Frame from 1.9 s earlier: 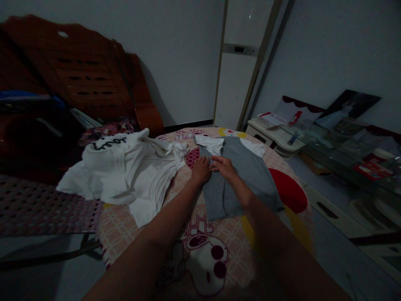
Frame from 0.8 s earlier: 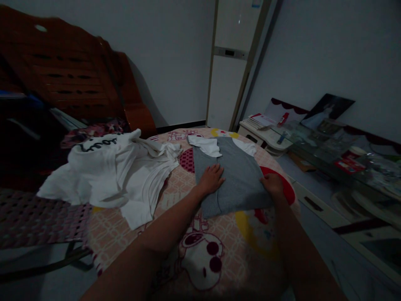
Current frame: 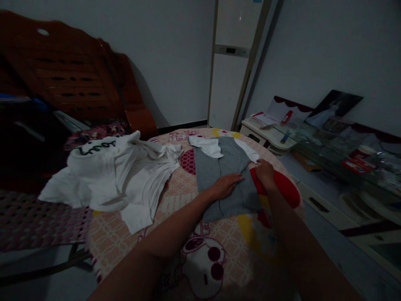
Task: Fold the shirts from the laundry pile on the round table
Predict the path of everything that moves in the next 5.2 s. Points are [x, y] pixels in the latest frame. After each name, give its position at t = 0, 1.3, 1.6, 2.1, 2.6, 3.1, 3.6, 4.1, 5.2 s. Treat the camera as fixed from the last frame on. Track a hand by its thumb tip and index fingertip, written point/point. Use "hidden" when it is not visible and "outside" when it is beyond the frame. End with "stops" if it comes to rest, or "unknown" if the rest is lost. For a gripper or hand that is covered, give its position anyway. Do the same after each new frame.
gray T-shirt with white sleeves: [226, 173] [223, 174] [223, 174] [223, 173] [220, 173] [218, 178] [216, 190] stops
left hand: [234, 185]/[245, 179] [236, 191]/[246, 188] [237, 192]/[242, 192] [224, 179]/[225, 182] [214, 220]/[221, 210] [193, 212]/[213, 209] [210, 190]/[212, 190] [214, 155]/[215, 149] [208, 156]/[211, 148]
right hand: [257, 168]/[255, 162] [230, 131]/[228, 132] [228, 137]/[226, 137] [243, 176]/[241, 178] [246, 213]/[237, 204] [237, 211]/[231, 211] [226, 208]/[226, 211] [229, 169]/[227, 165] [221, 167]/[218, 165]

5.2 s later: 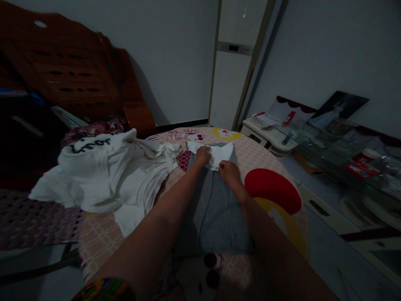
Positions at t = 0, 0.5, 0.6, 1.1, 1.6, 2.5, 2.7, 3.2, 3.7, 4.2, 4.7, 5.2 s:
gray T-shirt with white sleeves: [213, 194] [214, 194] [214, 193] [215, 194] [213, 193] [214, 190] [215, 189] [215, 169] [213, 170] [214, 202] stops
left hand: [207, 156]/[210, 148] [208, 161]/[211, 153] [202, 162]/[206, 155] [198, 169]/[203, 163] [198, 196]/[201, 198] [196, 238]/[207, 231] [186, 226]/[200, 223] [196, 168]/[200, 157] [192, 190]/[204, 185] [203, 193]/[205, 193] [191, 162]/[194, 162] [187, 170]/[190, 168]
right hand: [220, 168]/[217, 166] [222, 176]/[217, 173] [220, 171]/[215, 169] unknown

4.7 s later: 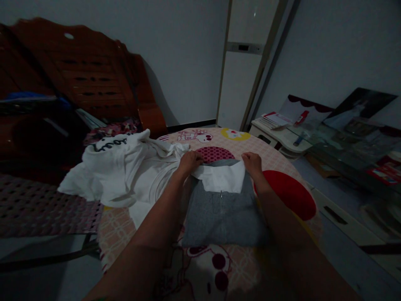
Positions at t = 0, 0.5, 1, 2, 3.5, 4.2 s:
left hand: [200, 162]/[203, 162] [196, 169]/[199, 168] [192, 174]/[200, 169] [200, 156]/[198, 156] [200, 154]/[200, 156] [201, 157]/[200, 160]
right hand: [243, 155]/[240, 158] [239, 163]/[238, 162] [241, 164]/[241, 162] [247, 160]/[247, 158] [243, 160]/[242, 156] [232, 172]/[230, 173]

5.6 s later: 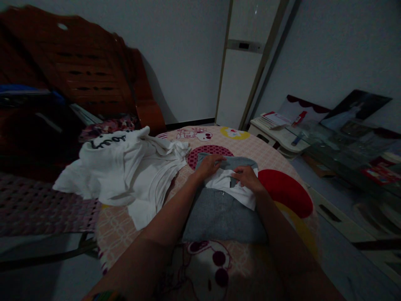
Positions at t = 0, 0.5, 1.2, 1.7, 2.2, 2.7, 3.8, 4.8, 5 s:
left hand: [218, 164]/[225, 161] [196, 159]/[203, 158] [198, 155]/[201, 152] [202, 156]/[201, 152] [214, 165]/[216, 166] [223, 191]/[222, 191] [221, 195]/[225, 197] [227, 196]/[227, 196] [224, 202]/[228, 203]
right hand: [232, 175]/[232, 176] [230, 174]/[230, 176] [232, 171]/[232, 172] [232, 171]/[232, 173] [231, 171]/[231, 169] [232, 187]/[227, 187] [228, 210]/[225, 199] [236, 212]/[232, 212] [235, 212]/[232, 211]

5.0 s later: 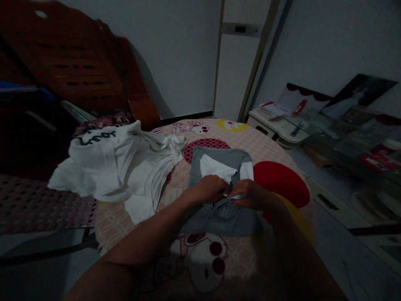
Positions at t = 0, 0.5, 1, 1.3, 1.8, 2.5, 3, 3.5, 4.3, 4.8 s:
left hand: [221, 194]/[225, 196] [223, 164]/[227, 165] [230, 167]/[233, 164] [200, 156]/[199, 148] [208, 203]/[212, 197] [222, 196]/[227, 194] [232, 197]/[244, 185] [217, 169]/[218, 169] [208, 171]/[213, 162] [211, 168]/[212, 167]
right hand: [232, 204]/[228, 203] [226, 204]/[226, 204] [225, 205]/[224, 203] [225, 209]/[222, 201] [227, 208]/[224, 201] [242, 175]/[242, 177] [245, 182]/[255, 191] [251, 168]/[251, 173] [240, 147]/[237, 142] [241, 148]/[240, 154]

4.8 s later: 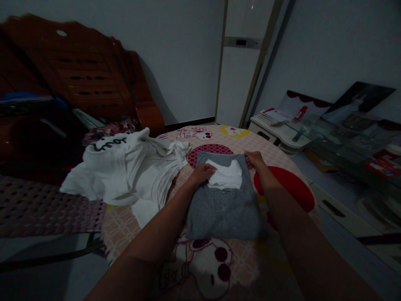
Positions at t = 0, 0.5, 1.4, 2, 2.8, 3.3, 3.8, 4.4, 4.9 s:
left hand: [215, 172]/[216, 171] [213, 173]/[216, 171] [205, 170]/[211, 163] [213, 200]/[215, 192] [218, 201]/[211, 205] [216, 197]/[220, 197] [229, 191]/[230, 192] [220, 193]/[223, 190] [212, 198]/[209, 193]
right hand: [244, 153]/[243, 159] [242, 156]/[239, 156] [239, 161]/[237, 160] [223, 201]/[220, 190] [229, 205]/[226, 203] [232, 229]/[231, 232] [231, 227]/[230, 229] [231, 222]/[229, 221] [239, 194]/[238, 186]

